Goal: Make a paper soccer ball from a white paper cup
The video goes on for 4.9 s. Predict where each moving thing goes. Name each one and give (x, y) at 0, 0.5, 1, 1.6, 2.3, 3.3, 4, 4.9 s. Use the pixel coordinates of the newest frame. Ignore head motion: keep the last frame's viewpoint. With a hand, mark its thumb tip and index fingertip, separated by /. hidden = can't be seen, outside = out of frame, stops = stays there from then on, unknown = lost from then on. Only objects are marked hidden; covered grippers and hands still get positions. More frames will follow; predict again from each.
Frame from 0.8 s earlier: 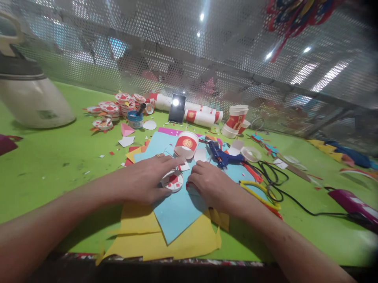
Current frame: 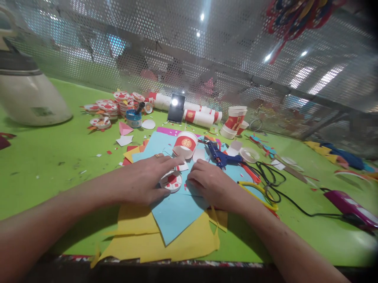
small red paper piece: (186, 186) hidden hidden (181, 169) (180, 173) (176, 178) (174, 180) (173, 182)
left hand: (172, 187)/(184, 169) (174, 187)/(180, 169) (183, 173)/(181, 182) (186, 169)/(179, 181) (185, 176)/(179, 181) (177, 177)/(176, 179) (174, 189)/(171, 182) (173, 189)/(169, 183)
right hand: (191, 177)/(193, 186) (191, 173)/(188, 179) (189, 175)/(178, 172) (189, 178)/(175, 169) (190, 167)/(188, 174) (189, 174)/(189, 182) (186, 177)/(183, 183) (183, 178)/(181, 183)

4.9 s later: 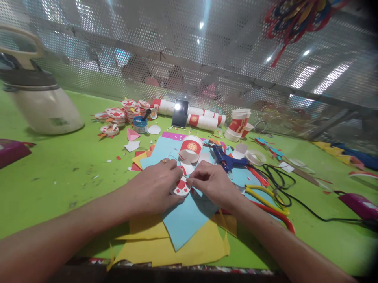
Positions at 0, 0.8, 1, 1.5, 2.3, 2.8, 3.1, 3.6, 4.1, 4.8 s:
right hand: (190, 182)/(188, 187) (190, 180)/(188, 186) (192, 180)/(190, 185) (196, 178)/(192, 182) (195, 184)/(193, 191) (202, 171)/(203, 180) (217, 172)/(219, 178) (251, 171)/(251, 178) (229, 163)/(226, 166) (223, 151)/(219, 151)

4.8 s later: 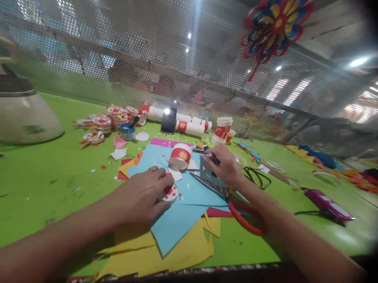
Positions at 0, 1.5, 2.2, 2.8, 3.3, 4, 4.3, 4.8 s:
translucent white pen: (205, 153) (202, 180) (200, 180) (199, 180) (199, 180) (216, 172) stops
left hand: (172, 197)/(171, 191) (168, 204)/(167, 197) (169, 203)/(167, 197) (169, 203)/(167, 197) (168, 202)/(168, 198) (170, 202)/(169, 199) stops
right hand: (209, 157)/(205, 156) (199, 182)/(200, 178) (198, 182)/(199, 179) (198, 182)/(198, 177) (198, 180)/(199, 177) (215, 171)/(217, 170) (220, 169)/(221, 168) (219, 170)/(219, 170)

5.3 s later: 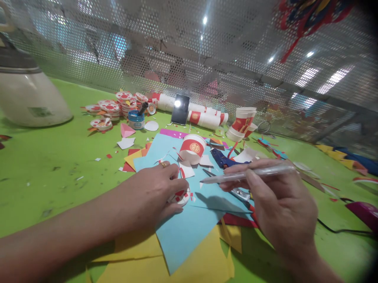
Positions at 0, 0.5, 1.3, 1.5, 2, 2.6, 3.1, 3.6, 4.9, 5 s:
white paper disc with red patches: (181, 196) (179, 192) (179, 195) (179, 195) (179, 195) (183, 191) (184, 188) stops
translucent white pen: (247, 175) (253, 171) (249, 169) (249, 170) (248, 170) (248, 181) (239, 181) (222, 174) (229, 178) (229, 178)
left hand: (182, 203)/(178, 200) (177, 202)/(185, 179) (180, 204)/(181, 199) (181, 203)/(181, 200) (182, 202)/(182, 193) (180, 199)/(189, 177) (181, 198)/(185, 184) (180, 198)/(189, 177) (181, 195)/(188, 185) (181, 194)/(187, 186)
right hand: (248, 173)/(251, 172) (256, 165)/(258, 165) (248, 168)/(248, 166) (249, 168)/(250, 165) (247, 167)/(247, 166) (234, 178)/(231, 177) (228, 176)/(221, 173) (218, 183)/(210, 167) (224, 180)/(216, 168) (224, 180)/(216, 168)

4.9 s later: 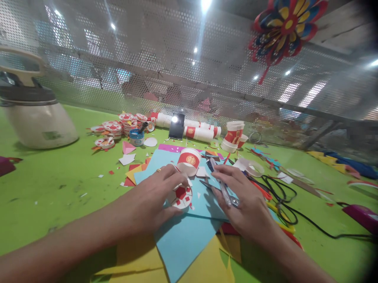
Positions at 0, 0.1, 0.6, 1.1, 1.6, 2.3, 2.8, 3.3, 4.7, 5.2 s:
white paper disc with red patches: (182, 197) (182, 197) (181, 196) (181, 196) (181, 196) (182, 199) (178, 200) (177, 198) (174, 203) (174, 199)
translucent white pen: (222, 186) (222, 186) (222, 186) (221, 186) (222, 186) (223, 187) (227, 187) (216, 195) (195, 205) (198, 204)
blue hot glue gun: (213, 166) (213, 166) (213, 166) (213, 166) (213, 166) (213, 166) (213, 166) (213, 166) (213, 166) (224, 175)
left hand: (180, 205)/(185, 195) (179, 205)/(185, 196) (180, 203)/(184, 197) (180, 204)/(184, 197) (182, 203)/(184, 201) (181, 207)/(183, 202) (181, 206)/(189, 187) (180, 211)/(182, 191) (176, 207)/(186, 187) (177, 207)/(186, 190)
right hand: (218, 188)/(210, 177) (218, 189)/(210, 177) (218, 189)/(209, 177) (217, 189)/(209, 178) (218, 188)/(210, 177) (217, 189)/(210, 177) (219, 185)/(213, 177) (207, 203)/(202, 187) (206, 193)/(196, 196) (242, 175)/(235, 174)

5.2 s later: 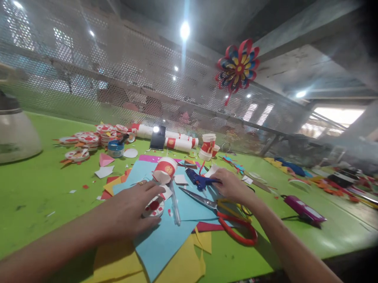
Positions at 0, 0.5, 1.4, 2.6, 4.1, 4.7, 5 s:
blue hot glue gun: (200, 181) (200, 179) (198, 192) (192, 195) (192, 196) (195, 196) (208, 187)
left hand: (157, 214)/(166, 197) (156, 214)/(164, 196) (160, 223)/(153, 208) (157, 216)/(159, 204) (155, 216)/(161, 198) (155, 216)/(166, 186) (155, 216)/(163, 190)
right hand: (215, 180)/(209, 180) (204, 181)/(203, 173) (198, 203)/(197, 210) (192, 205)/(194, 213) (192, 205)/(191, 213) (196, 204)/(202, 213) (206, 192)/(204, 194)

